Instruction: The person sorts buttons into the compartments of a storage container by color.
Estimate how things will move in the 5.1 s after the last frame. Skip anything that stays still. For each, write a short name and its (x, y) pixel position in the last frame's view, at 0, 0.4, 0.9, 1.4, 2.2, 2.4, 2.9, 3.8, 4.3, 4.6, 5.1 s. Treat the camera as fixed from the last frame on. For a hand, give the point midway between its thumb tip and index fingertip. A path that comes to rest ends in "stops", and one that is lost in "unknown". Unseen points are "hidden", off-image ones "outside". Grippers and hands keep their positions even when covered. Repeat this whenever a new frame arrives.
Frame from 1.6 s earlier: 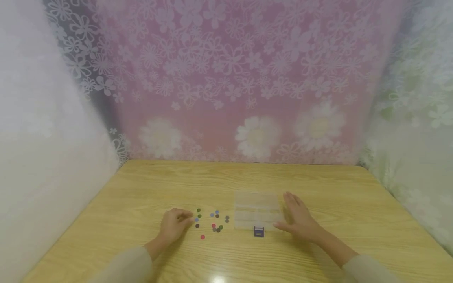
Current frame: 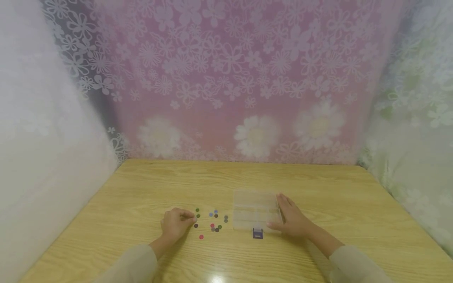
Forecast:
light blue button: (195, 219) (195, 219) (194, 219) (194, 218) (198, 216) (201, 215) (214, 211) (236, 208) (242, 211) stops
left hand: (201, 218) (200, 219) (198, 218) (198, 217) (202, 216) (205, 215) (218, 212) (241, 207) (247, 210) stops

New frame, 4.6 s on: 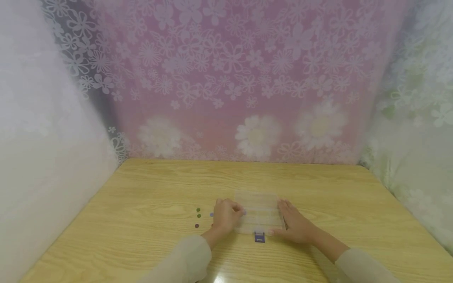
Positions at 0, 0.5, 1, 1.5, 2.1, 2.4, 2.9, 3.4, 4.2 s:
left hand: (249, 211) (248, 212) (241, 209) (220, 208) (216, 213) stops

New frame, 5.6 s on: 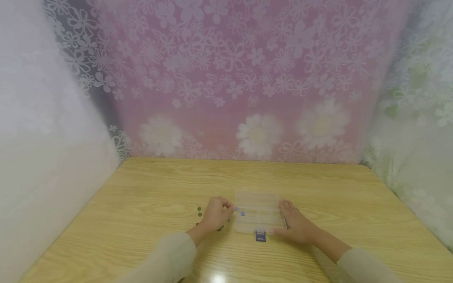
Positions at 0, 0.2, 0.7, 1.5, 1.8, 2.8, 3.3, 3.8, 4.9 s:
light blue button: (236, 208) (241, 209) (247, 212) (248, 216) stops
left hand: (239, 209) (243, 209) (250, 211) (252, 213) (251, 210) (229, 204) (224, 208) stops

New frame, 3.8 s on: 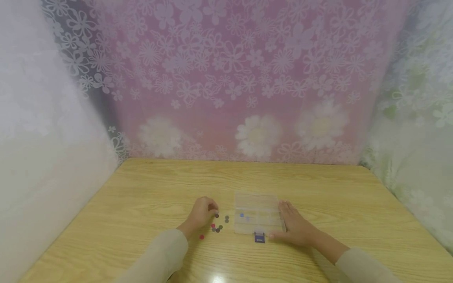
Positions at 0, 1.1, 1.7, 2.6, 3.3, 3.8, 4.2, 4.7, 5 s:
light blue button: (217, 211) (216, 209) (219, 206) (234, 208) (242, 212) (242, 216) stops
left hand: (223, 212) (221, 209) (224, 205) (238, 207) (246, 212) (247, 214) (246, 214) (246, 212) (239, 208)

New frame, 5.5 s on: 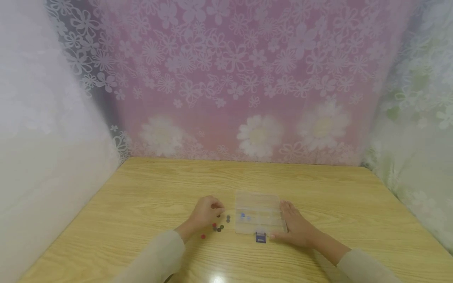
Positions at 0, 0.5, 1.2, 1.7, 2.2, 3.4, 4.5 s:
dark purple button: (219, 216) (219, 216) (219, 216) (219, 214) (220, 215) (226, 213) (239, 217)
left hand: (229, 210) (223, 212) (223, 216) (223, 216) (225, 216) (230, 213) (243, 215)

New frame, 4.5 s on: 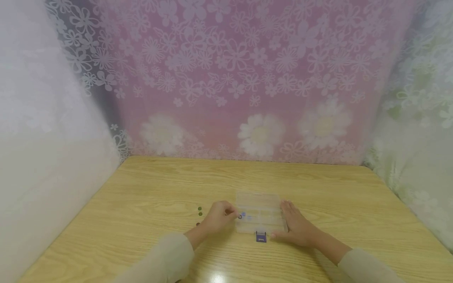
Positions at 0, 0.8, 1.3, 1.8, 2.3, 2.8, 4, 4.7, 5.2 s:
dark purple button: (240, 216) (248, 223) (247, 224) (245, 224) stops
left hand: (243, 215) (250, 223) (251, 223) (250, 223) (246, 215) (241, 212) (215, 216) (205, 219) (204, 223)

